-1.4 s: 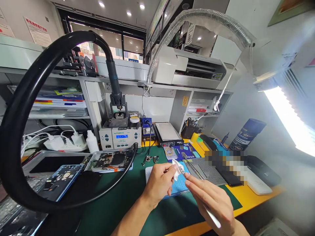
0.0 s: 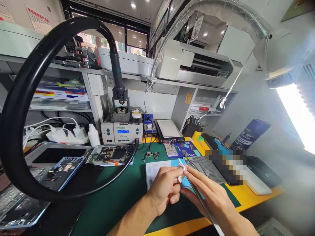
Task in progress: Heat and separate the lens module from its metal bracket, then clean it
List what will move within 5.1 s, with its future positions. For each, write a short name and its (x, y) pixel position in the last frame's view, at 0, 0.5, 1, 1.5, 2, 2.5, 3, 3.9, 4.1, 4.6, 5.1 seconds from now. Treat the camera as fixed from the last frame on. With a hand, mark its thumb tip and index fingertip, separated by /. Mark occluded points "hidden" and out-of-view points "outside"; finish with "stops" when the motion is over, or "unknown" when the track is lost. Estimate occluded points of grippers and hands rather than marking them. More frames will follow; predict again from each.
white cleaning cloth: (182, 170) (179, 154) (173, 161) (172, 162) (172, 162) (174, 160) (172, 164) (174, 162) (176, 158) (173, 163) (172, 165)
metal tweezers with perforated handle: (204, 205) (205, 151) (189, 155) (188, 156) (189, 157) (194, 153) (191, 159) (192, 157) (194, 152) (192, 157) (193, 161)
left hand: (185, 168)/(179, 178) (164, 161)/(164, 164) (162, 174)/(165, 168) (165, 176)/(170, 172) (165, 176)/(169, 174) (165, 172)/(167, 168) (168, 172)/(165, 173) (167, 171)/(165, 173) (166, 172)/(165, 172) (166, 173)/(165, 174) (166, 173)/(164, 174)
right hand: (188, 189)/(182, 172) (181, 155)/(183, 158) (175, 160)/(178, 163) (173, 161)/(176, 164) (173, 162)/(176, 165) (176, 159)/(178, 162) (173, 163)/(175, 167) (175, 162)/(177, 164) (177, 156)/(179, 160) (174, 163)/(177, 166) (173, 166)/(175, 169)

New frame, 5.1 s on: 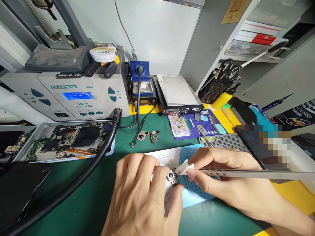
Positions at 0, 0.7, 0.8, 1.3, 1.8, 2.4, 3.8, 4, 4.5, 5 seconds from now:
white cleaning cloth: (185, 168) (193, 157) (190, 163) (184, 169) (194, 157) (187, 167) (204, 148) (205, 148) (190, 163) (188, 161)
metal tweezers with perforated handle: (244, 174) (249, 156) (248, 162) (241, 174) (249, 154) (242, 168) (265, 146) (262, 147) (240, 153) (235, 152)
left hand: (172, 181)/(168, 184) (173, 182)/(169, 181) (173, 182)/(169, 181) (172, 182)/(168, 183) (169, 180)/(171, 179) (169, 181)/(170, 181) (171, 182)/(172, 177) (171, 182)/(172, 174) (162, 182)/(163, 200) (158, 178)/(160, 185)
right hand: (188, 173)/(191, 178) (196, 156)/(201, 163) (194, 162)/(200, 169) (189, 174)/(191, 177) (197, 155)/(203, 161) (190, 168)/(194, 174) (204, 147)/(212, 149) (206, 150)/(213, 151) (192, 168)/(197, 166) (190, 163)/(194, 165)

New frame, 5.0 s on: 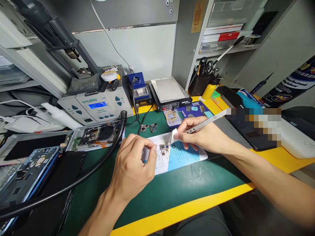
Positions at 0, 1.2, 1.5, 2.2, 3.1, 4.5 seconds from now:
white cleaning cloth: (173, 136) (173, 136) (175, 134) (174, 135) (178, 129) (174, 133)
metal tweezers with perforated handle: (203, 124) (202, 127) (205, 122) (202, 126) (211, 120) (211, 123)
left hand: (152, 147)/(153, 150) (154, 149)/(157, 144) (157, 153)/(156, 156) (143, 146)/(148, 147) (152, 171)/(160, 164) outside
right hand: (174, 137)/(178, 138) (175, 140)/(178, 140) (178, 136)/(182, 136) (176, 137)/(180, 138) (181, 131)/(186, 133) (175, 133)/(181, 138)

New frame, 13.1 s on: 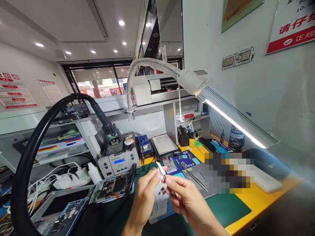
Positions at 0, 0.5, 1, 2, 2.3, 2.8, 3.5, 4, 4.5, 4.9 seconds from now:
white cleaning cloth: (161, 171) (161, 173) (161, 174) (158, 169) (156, 167) (155, 161) (147, 166) stops
yellow needle-tip bottle: (192, 142) (192, 142) (192, 142) (192, 142) (192, 142) (192, 142) (192, 143) (162, 173) (163, 181) (162, 181)
left hand: (160, 170)/(168, 170) (162, 175)/(167, 184) (163, 174)/(169, 177) (163, 170)/(165, 180) (162, 167)/(165, 177) (155, 163)/(162, 171) (140, 174)/(145, 165) (139, 173)/(144, 163) stops
right hand: (166, 177)/(163, 186) (167, 179)/(165, 186) (165, 183)/(162, 177) (164, 184)/(158, 175) (165, 186)/(157, 175) (167, 175)/(164, 175) (189, 143)/(191, 140) (166, 178)/(169, 174) (165, 184)/(170, 178) (165, 184)/(168, 179)

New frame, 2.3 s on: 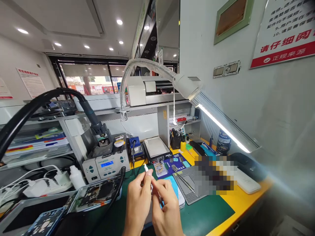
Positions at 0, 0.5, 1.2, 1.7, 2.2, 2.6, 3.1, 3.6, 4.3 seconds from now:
white cleaning cloth: (147, 170) (146, 163) (138, 169) stops
yellow needle-tip bottle: (183, 146) (183, 146) (183, 146) (151, 178) (151, 187) (150, 187) (149, 190) (151, 191) hidden
left hand: (154, 170)/(156, 181) (146, 166)/(153, 174) (129, 177)/(135, 168) (129, 176)/(134, 165) (127, 175)/(133, 165) (128, 175)/(133, 165) (127, 174)/(133, 164) (128, 175)/(133, 165) (130, 174)/(135, 165)
right hand: (155, 190)/(148, 178) (158, 179)/(155, 178) (181, 146)/(183, 143) (157, 181)/(160, 177) (155, 187)/(161, 181) (155, 188)/(159, 183) stops

